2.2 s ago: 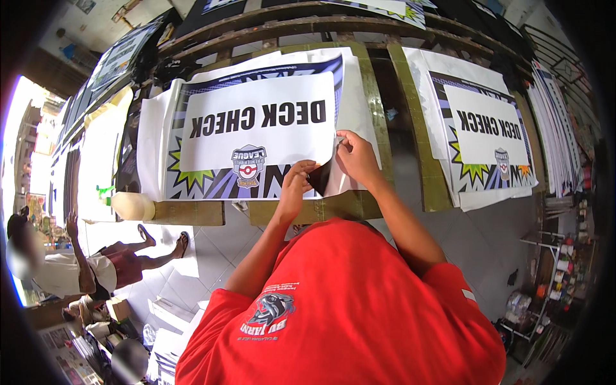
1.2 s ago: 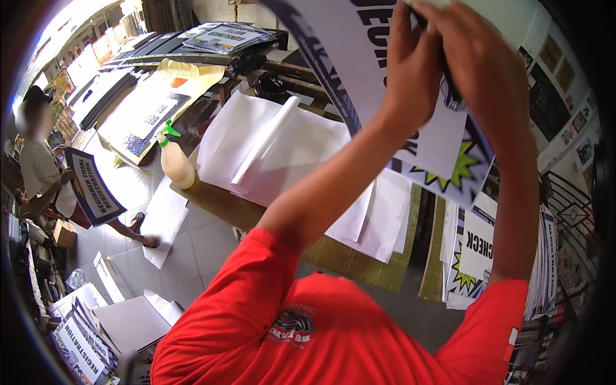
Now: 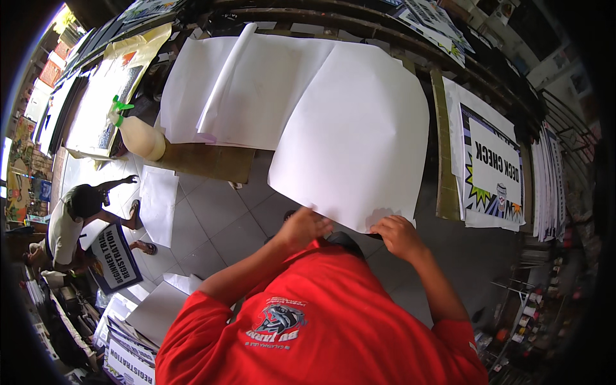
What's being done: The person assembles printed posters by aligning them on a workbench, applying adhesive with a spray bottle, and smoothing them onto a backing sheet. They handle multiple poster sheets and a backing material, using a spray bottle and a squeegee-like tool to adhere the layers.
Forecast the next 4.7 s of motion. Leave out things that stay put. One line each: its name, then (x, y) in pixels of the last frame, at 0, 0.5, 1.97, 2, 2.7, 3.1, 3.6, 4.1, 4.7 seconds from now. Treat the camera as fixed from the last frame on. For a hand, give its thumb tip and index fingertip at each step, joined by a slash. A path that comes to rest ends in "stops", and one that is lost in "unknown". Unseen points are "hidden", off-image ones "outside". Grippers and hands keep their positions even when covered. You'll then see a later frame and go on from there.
DECK CHECK poster with white backing: (351, 133) (336, 155) (269, 103) (269, 102) (279, 96) (277, 103) (277, 104) (278, 102) (283, 97)
left hand: (311, 203)/(325, 203) (267, 240)/(268, 233) (285, 123)/(273, 110) (300, 118)/(288, 107) (348, 70)/(350, 77) (353, 71)/(353, 78) (358, 72)/(355, 82) (362, 82)/(355, 88) (363, 87)/(362, 87)
right hand: (383, 234)/(373, 231) (393, 245)/(383, 244) (364, 82)/(364, 83) (363, 82)/(362, 84) (358, 87)/(354, 85) (361, 83)/(364, 83) (365, 85)/(365, 89) (366, 89)/(366, 90) (367, 94)/(365, 90)

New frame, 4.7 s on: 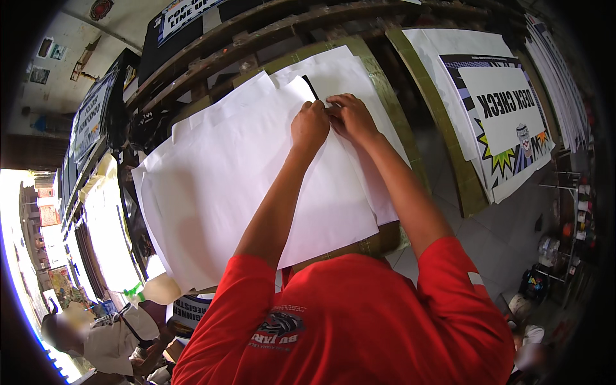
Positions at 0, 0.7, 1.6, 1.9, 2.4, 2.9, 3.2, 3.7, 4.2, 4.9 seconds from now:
left hand: (321, 111)/(320, 110) (308, 116)/(312, 114) (299, 119)/(302, 118) (303, 124)/(300, 121) (319, 126)/(297, 100) (321, 125)/(301, 95) (318, 129)/(297, 98) (323, 132)/(309, 101) (321, 133)/(307, 100) (322, 132)/(311, 104)
right hand: (330, 116)/(325, 112) (330, 117)/(323, 111) (326, 121)/(322, 112) (326, 122)/(321, 110) (329, 128)/(323, 109) (325, 117)/(321, 94) (317, 121)/(316, 92) (323, 128)/(319, 100) (330, 140)/(326, 108) (344, 150)/(335, 133)

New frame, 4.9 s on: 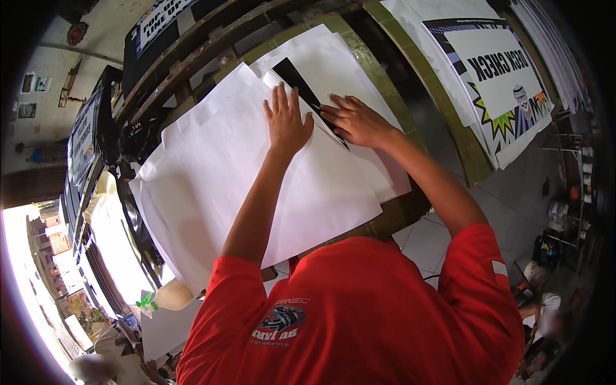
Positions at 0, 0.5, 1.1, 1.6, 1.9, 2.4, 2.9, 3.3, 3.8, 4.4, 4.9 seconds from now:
left hand: (311, 114)/(295, 88) (337, 134)/(299, 96) (333, 137)/(299, 94) unknown
right hand: (336, 130)/(324, 114) (336, 130)/(324, 113) (337, 133)/(323, 113) (353, 149)/(340, 137) (356, 156)/(346, 146) (359, 159)/(346, 146) (359, 164)/(348, 149) (361, 169)/(347, 148) (364, 181)/(345, 145) (370, 187)/(353, 154) (376, 197)/(360, 165)

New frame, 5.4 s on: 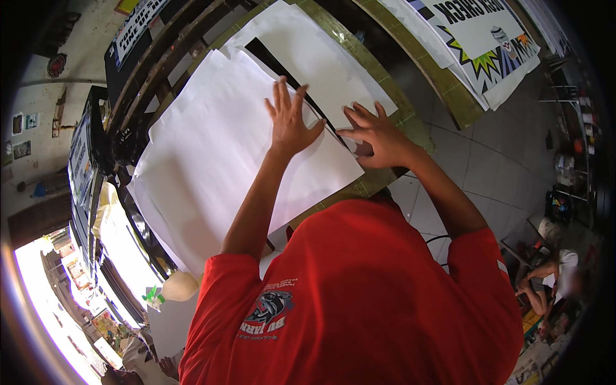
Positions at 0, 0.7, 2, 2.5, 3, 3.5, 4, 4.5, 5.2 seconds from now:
left hand: (322, 122)/(306, 87) (337, 152)/(343, 146) (341, 164)/(347, 157) (337, 159)/(344, 157) (336, 161)/(343, 158) (338, 160)/(342, 156) (335, 160)/(340, 156) (331, 162)/(337, 160) (330, 163)/(333, 161)
right hand: (362, 159)/(341, 134) (363, 158)/(340, 135) (353, 161)/(356, 166) (355, 163)/(356, 168) (356, 160)/(359, 167) (352, 163)/(353, 169) (353, 162)/(353, 169) (354, 163)/(357, 169) (354, 158)/(357, 147)

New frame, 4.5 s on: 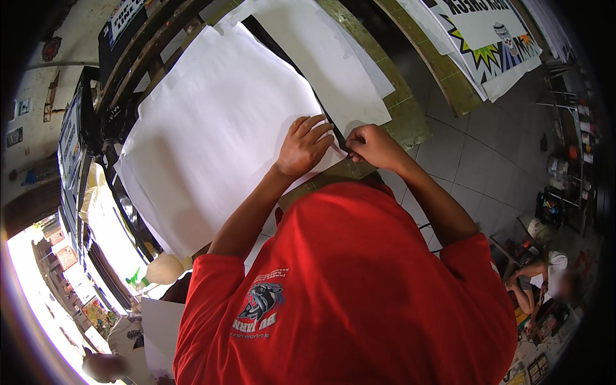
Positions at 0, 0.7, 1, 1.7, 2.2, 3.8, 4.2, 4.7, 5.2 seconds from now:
left hand: (324, 141)/(329, 139) (322, 142)/(326, 140) (323, 141)/(326, 138) (321, 107)/(314, 84) (322, 108)/(295, 76) (312, 99)/(291, 81) (313, 96)/(305, 102) (301, 101)/(297, 108) (284, 103)/(281, 109)
right hand: (347, 143)/(350, 150) (348, 137)/(351, 127) (320, 130)/(323, 97) (331, 129)/(325, 99) (333, 127)/(323, 99) (337, 127)/(323, 98) (333, 131)/(323, 99) stops

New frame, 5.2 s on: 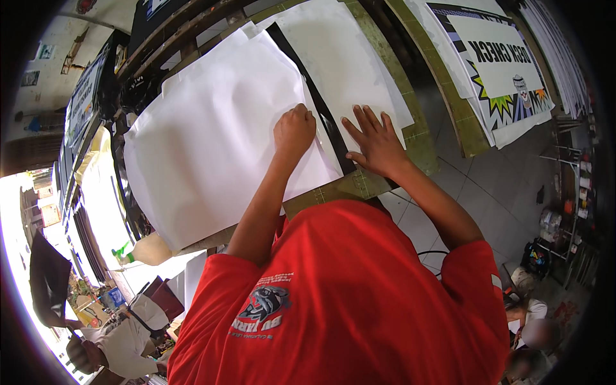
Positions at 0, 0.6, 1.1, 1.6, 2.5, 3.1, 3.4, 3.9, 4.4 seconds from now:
DECK CHECK poster with white backing: (241, 132) (236, 131) (236, 133) (245, 133) (248, 136) (248, 141) (249, 141) stops
left hand: (309, 113)/(304, 119) (315, 117)/(311, 120) (312, 125)/(309, 125) (332, 124)/(327, 89) (334, 135)/(316, 94) (342, 128)/(316, 82) (336, 133)/(316, 84) unknown
right hand: (351, 152)/(346, 118) (309, 128)/(320, 93) unknown

